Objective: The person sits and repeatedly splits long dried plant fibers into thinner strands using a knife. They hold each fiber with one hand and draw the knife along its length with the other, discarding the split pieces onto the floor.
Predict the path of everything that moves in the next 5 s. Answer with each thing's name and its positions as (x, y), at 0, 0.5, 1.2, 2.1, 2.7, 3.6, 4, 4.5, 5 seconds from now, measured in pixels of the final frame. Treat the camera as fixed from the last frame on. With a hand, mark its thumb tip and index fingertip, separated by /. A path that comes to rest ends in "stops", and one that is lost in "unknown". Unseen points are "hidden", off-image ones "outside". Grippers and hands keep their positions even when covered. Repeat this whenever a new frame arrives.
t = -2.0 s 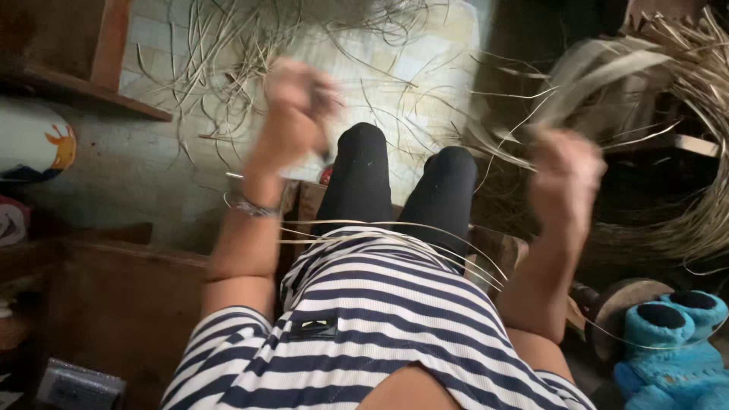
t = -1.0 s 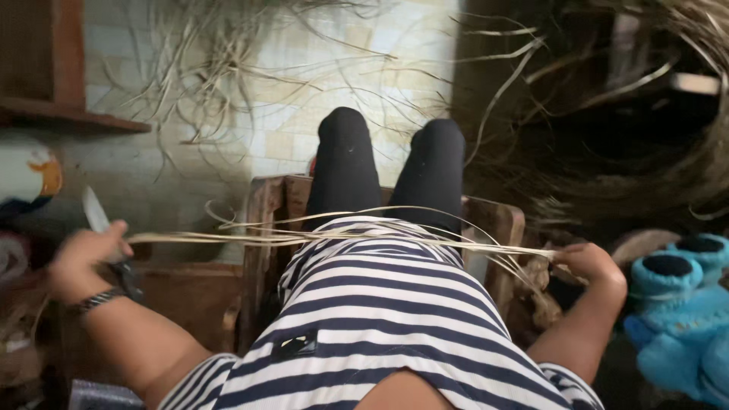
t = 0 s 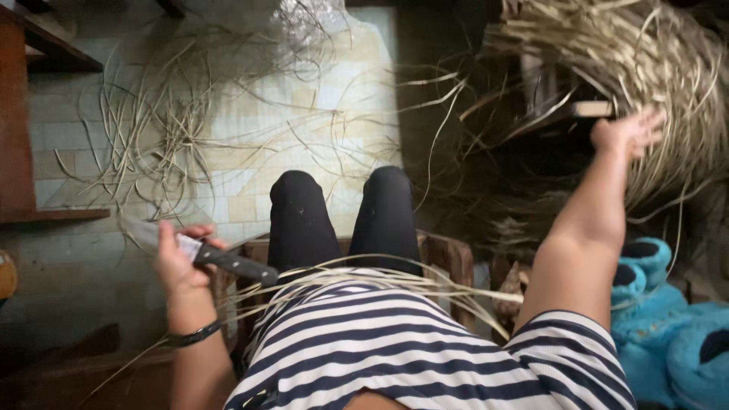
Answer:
black-handled knife: (199, 252) (215, 242) (238, 246) (383, 190) (359, 181) (338, 194) (317, 179) (286, 168) (117, 160)
bunch of dried fiber strands: hidden hidden (515, 125) (457, 142) (411, 119) (394, 118) (358, 132) (350, 146) (304, 164)
left hand: (162, 221)/(195, 235) (178, 212)/(211, 226) (208, 217)/(235, 230) (397, 194)/(370, 198) (344, 136)/(368, 171) (321, 147)/(353, 185) (289, 137)/(318, 165) (242, 131)/(281, 152) (14, 134)/(91, 142)
right hand: (604, 126)/(654, 107) (642, 109)/(638, 104) (538, 132)/(574, 115) (479, 147)/(480, 148) (400, 178)/(362, 181) (368, 203)/(363, 201) (365, 196)/(335, 205) (366, 230)/(374, 245) (448, 193)/(453, 202)

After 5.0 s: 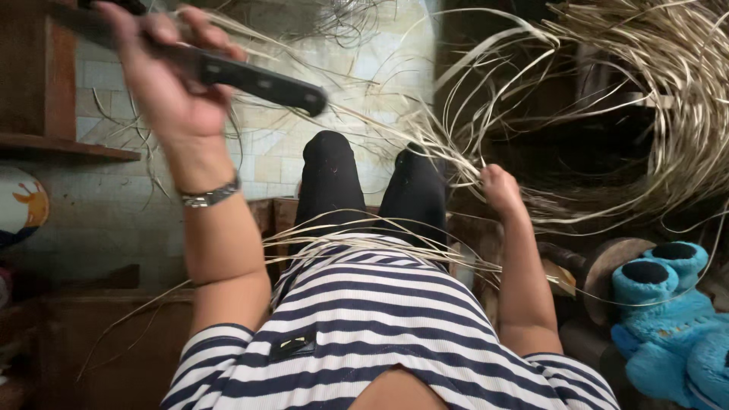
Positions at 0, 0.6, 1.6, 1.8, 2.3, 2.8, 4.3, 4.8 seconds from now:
black-handled knife: (194, 64) (74, 107) (359, 148) (363, 143) (354, 144) (368, 152) (365, 165) (364, 180)
bunch of dried fiber strands: (353, 114) (354, 66) (347, 118) (347, 120) (366, 89) (351, 95) (368, 117) (391, 85)
left hand: (106, 14)/(172, 40) (39, 63)/outside (378, 139)/(365, 167) (384, 141)/(362, 159) (380, 140)/(387, 145) (400, 145)/(392, 163) (393, 159)/(383, 178) (376, 154)/(393, 172)
right hand: (483, 171)/(487, 181) (440, 149)/(441, 143) (406, 161)/(397, 163) (393, 171)/(397, 151) (423, 147)/(416, 146) (408, 158)/(407, 157) (396, 168)/(394, 168) (420, 144)/(415, 144)

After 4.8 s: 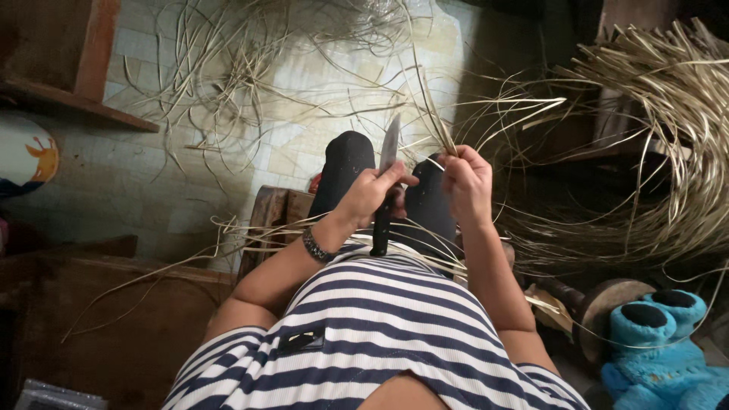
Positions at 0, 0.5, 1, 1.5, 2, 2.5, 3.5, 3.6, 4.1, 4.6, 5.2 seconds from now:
black-handled knife: (386, 184) (420, 167) (425, 158) (382, 129) (226, 80) (395, 190) (334, 112) (318, 109) (296, 113) (417, 164) (379, 134)
bunch of dried fiber strands: (427, 97) (424, 105) (398, 109) (413, 157) (363, 129) (385, 124) (414, 153) (415, 149) (461, 110) (392, 110) (420, 163)
left hand: (403, 161)/(415, 181) (463, 151)/(450, 144) (449, 151)/(420, 159) (413, 126)/(385, 138) (236, 52)/(215, 76) (432, 185)/(434, 167) (350, 95)/(340, 94) (328, 87)/(331, 97) (309, 86)/(299, 73) (446, 155)/(430, 156) (408, 123)/(385, 141)
right hand: (447, 158)/(441, 158) (435, 159)/(437, 174) (428, 172)/(427, 182) (450, 200)/(444, 204) (531, 216)/(525, 224) (426, 170)/(417, 181) (521, 213)/(521, 231) (546, 219)/(547, 238) (470, 181)/(463, 172) (425, 183)/(425, 185) (463, 201)/(459, 206)

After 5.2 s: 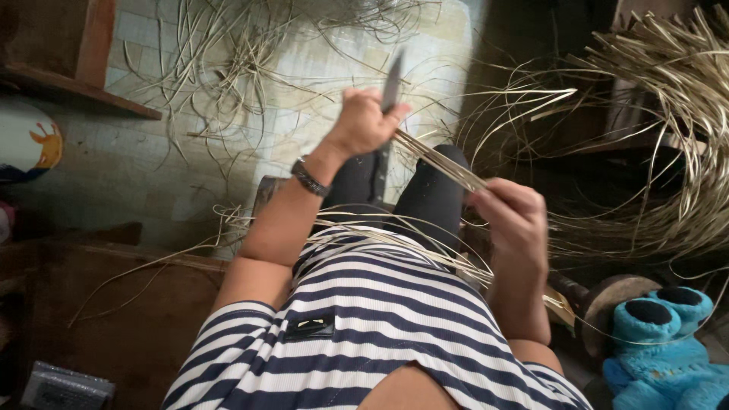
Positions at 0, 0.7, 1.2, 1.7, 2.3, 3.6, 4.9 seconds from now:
black-handled knife: (385, 123) (248, 54) (320, 89) (400, 128) (316, 85) (441, 150) (311, 90)
bunch of dried fiber strands: (427, 154) (517, 63) (395, 116) (436, 152) (471, 147) (405, 102) (478, 130)
left hand: (415, 112)/(391, 131) (257, 28)/(246, 41) (444, 163)/(440, 160) (426, 119)/(410, 124) (325, 63)/(327, 76) (462, 151)/(434, 158) (321, 62)/(312, 100)
right hand: (470, 193)/(466, 199) (597, 169)/(577, 167) (447, 166)/(437, 176) (477, 173)/(478, 187) (665, 227)/(669, 257) (446, 179)/(449, 190) outside

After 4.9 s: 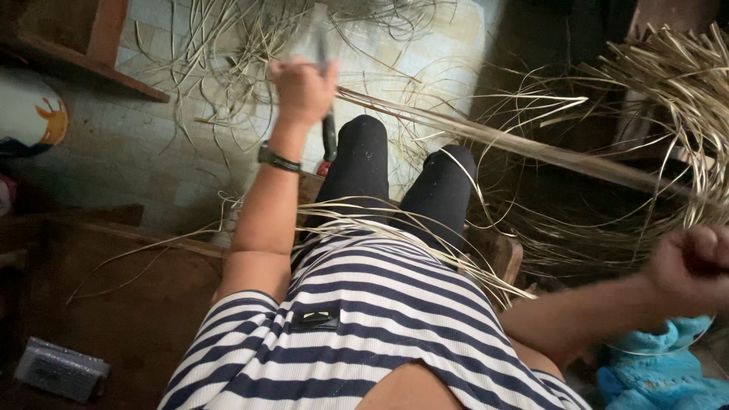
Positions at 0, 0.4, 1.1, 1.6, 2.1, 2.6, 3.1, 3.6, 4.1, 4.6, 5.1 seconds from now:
black-handled knife: (325, 85) (403, 137) (426, 157) (382, 124) (302, 62) (356, 112) (420, 170) (385, 122) (274, 74) (299, 95) (430, 145)
bunch of dried fiber strands: (490, 134) (495, 108) (469, 135) (459, 171) (490, 129) (440, 146) (429, 180) (438, 162) (489, 151) (504, 129) (490, 118)
left hand: (337, 58)/(325, 96) (425, 135)/(403, 146) (448, 149)/(422, 158) (409, 115)/(385, 135) (323, 47)/(309, 68) (448, 174)/(448, 149) (441, 154)/(429, 155) (401, 112)/(387, 125) (283, 48)/(271, 68) (306, 71)/(312, 78) (456, 139)/(433, 152)
right hand: outside (461, 144)/(449, 141) (432, 171)/(431, 180) (473, 187)/(473, 204) (526, 171)/(520, 186) (454, 156)/(444, 165) (445, 163)/(437, 177) (460, 180)/(459, 197) (615, 203)/(617, 239) (528, 159)/(518, 159) (447, 170)/(450, 173)

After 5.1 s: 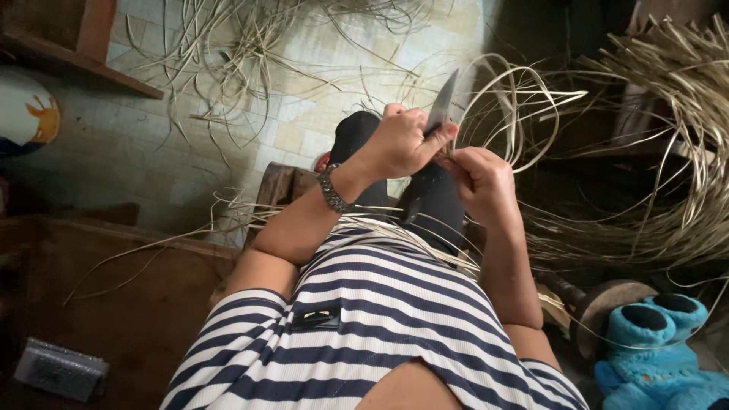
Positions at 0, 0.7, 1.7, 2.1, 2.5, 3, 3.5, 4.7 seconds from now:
black-handled knife: (428, 137) (358, 92) (400, 147) (413, 165) (355, 115) (378, 112) (359, 96) (389, 134)
bunch of dried fiber strands: (490, 108) (507, 168) (446, 134) (428, 165) (434, 159) (464, 142) (481, 163) (475, 123)
left hand: (455, 130)/(431, 144) (373, 71)/(360, 102) (426, 147)/(435, 123) (436, 152)/(427, 150) (376, 107)/(363, 109) (398, 101)/(384, 117) (374, 76)/(374, 109) (412, 125)/(415, 131)
right hand: (445, 162)/(448, 165) (546, 187)/(548, 194) (457, 143)/(449, 153) (439, 157)/(435, 171) (464, 175)/(460, 189) (468, 173)/(465, 182) (497, 180)/(501, 200) (454, 167)/(456, 167)

